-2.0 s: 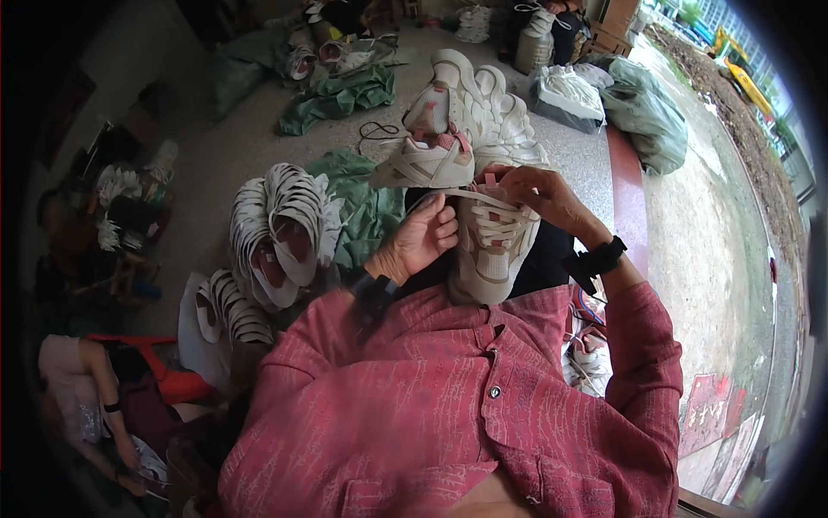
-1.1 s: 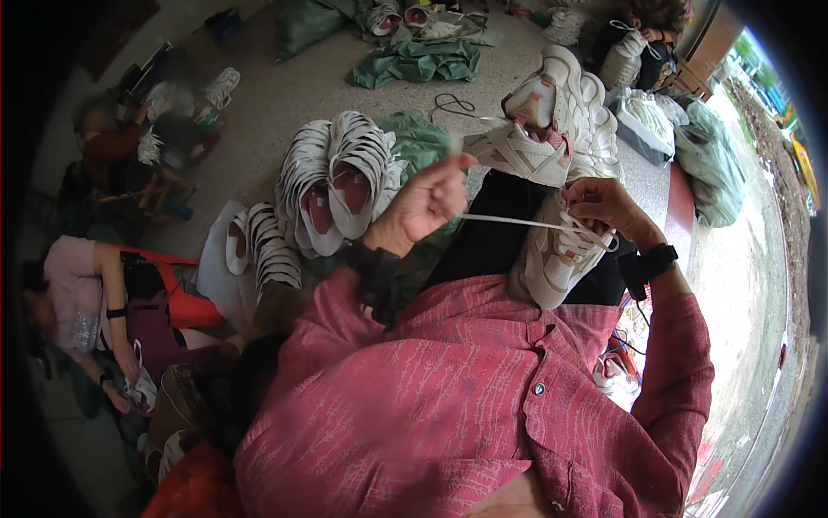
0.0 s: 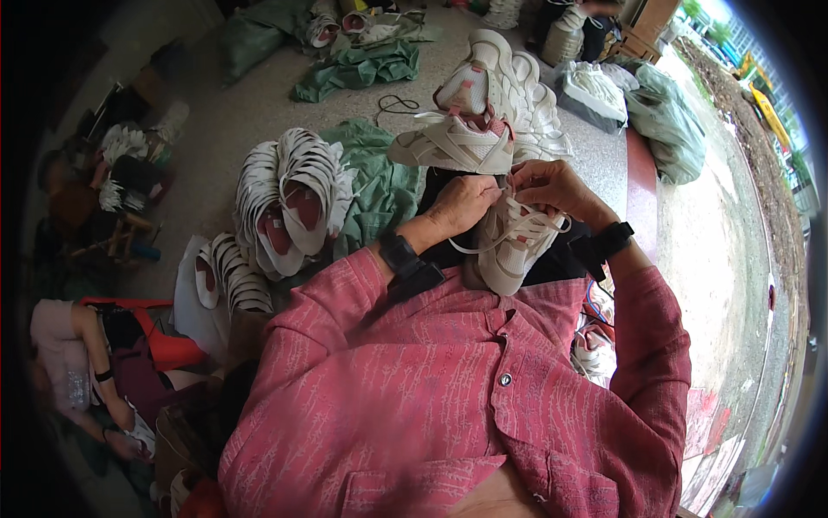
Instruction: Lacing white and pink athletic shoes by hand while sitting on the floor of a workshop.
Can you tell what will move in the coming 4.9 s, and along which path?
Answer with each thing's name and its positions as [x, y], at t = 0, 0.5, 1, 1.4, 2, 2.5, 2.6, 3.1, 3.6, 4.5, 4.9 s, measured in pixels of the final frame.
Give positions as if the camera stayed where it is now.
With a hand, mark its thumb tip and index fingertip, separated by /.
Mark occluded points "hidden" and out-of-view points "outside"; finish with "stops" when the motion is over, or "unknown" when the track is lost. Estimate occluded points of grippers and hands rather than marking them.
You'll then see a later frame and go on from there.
white shoelace: [498, 241] [510, 233] [520, 226] [527, 229] [547, 227] [523, 222] [524, 218] [523, 212] [535, 210] [533, 207] [518, 208]
left hand: [498, 192]/[491, 198] [518, 188]/[509, 196] [519, 191]/[513, 193] [527, 192]/[528, 192] [537, 226]/[527, 218] [514, 172]/[519, 170] [528, 177]/[536, 168] [504, 185]/[518, 181] [505, 205]/[532, 193] [504, 204]/[517, 188] [455, 208]/[460, 173]
right hand: [521, 199]/[515, 188] [527, 193]/[523, 185] [528, 194]/[525, 187] [532, 194]/[531, 189] [529, 192]/[528, 191] [523, 189]/[522, 191] [520, 188]/[517, 188] [532, 181]/[530, 184] [609, 164]/[599, 175] [565, 220]/[562, 212] [554, 239]/[549, 248]

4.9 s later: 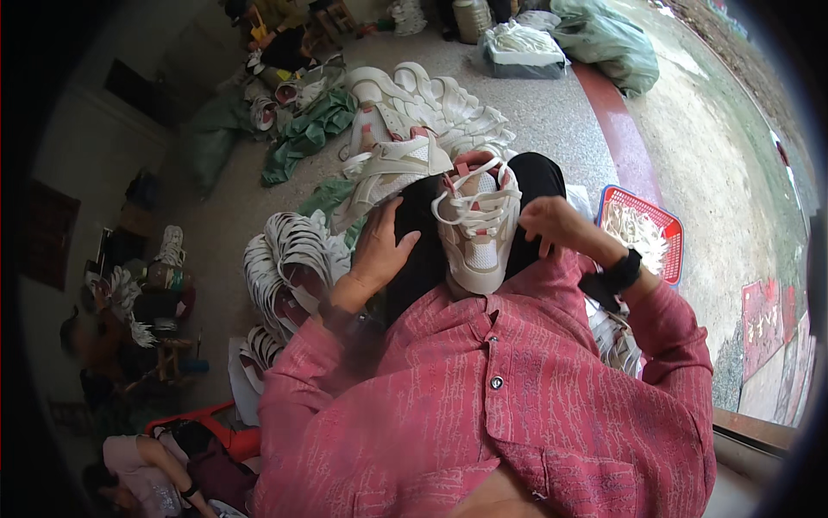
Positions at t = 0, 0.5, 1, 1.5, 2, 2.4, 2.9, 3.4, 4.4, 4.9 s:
white and pink shoe upper: [477, 227] [478, 225] [476, 225] [478, 228] [481, 232] [482, 237] [477, 227] [475, 221] [484, 214] [474, 148]
nested stack of laced shoe uppers: [395, 171] [390, 172] [387, 165] [446, 106] [498, 104] [502, 116] [414, 99] [394, 145] [480, 145] [467, 126]
left hand: [415, 234]/[404, 201] [371, 206]/[373, 209] [364, 206]/[356, 195] [446, 143]/[434, 99] [453, 96]/[457, 76] [495, 103]/[481, 102] [386, 91]/[391, 93] [405, 163]/[389, 150] [437, 226]/[419, 174] [450, 149]/[450, 141]
right hand: [519, 217]/[524, 227] [508, 239]/[509, 252] [511, 169]/[515, 156] [498, 170]/[479, 164] [473, 183]/[465, 160] [487, 181]/[480, 161] [519, 212]/[521, 195] [507, 192]/[523, 177] [514, 158]/[511, 142] [506, 129]/[498, 112]

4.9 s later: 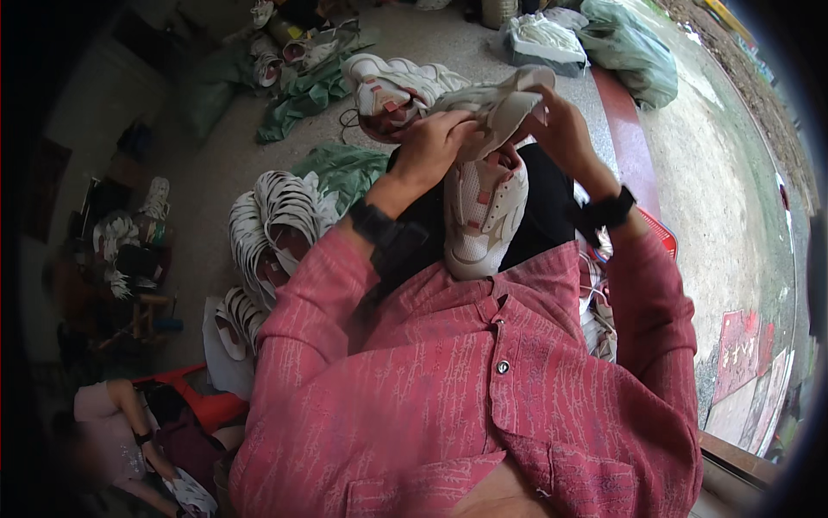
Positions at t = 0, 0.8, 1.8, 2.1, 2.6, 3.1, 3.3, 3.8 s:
left hand: [471, 123]/[471, 116] [472, 195]/[473, 145] [493, 205]/[489, 156] [501, 196]/[484, 154] [486, 182]/[474, 148] [471, 174]/[467, 148] [453, 157]/[456, 149] [448, 160]/[451, 153]
right hand: [528, 113]/[523, 96] [562, 137]/[576, 118] [501, 91]/[488, 105] [515, 162]/[502, 143] [501, 145]/[495, 132] [616, 207]/[609, 207] [630, 255]/[629, 250] [622, 264]/[620, 265]

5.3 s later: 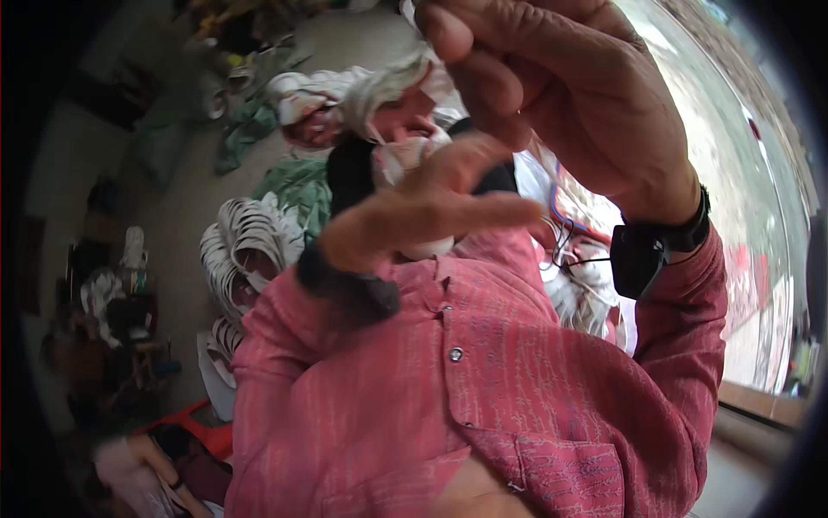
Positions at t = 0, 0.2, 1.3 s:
white shoelace: [411, 13] [399, 134] [457, 253]
left hand: [537, 212]/[545, 154] [329, 222]/[355, 247] [188, 259]/[202, 240]
right hand: outside outside [701, 264]/[697, 256]

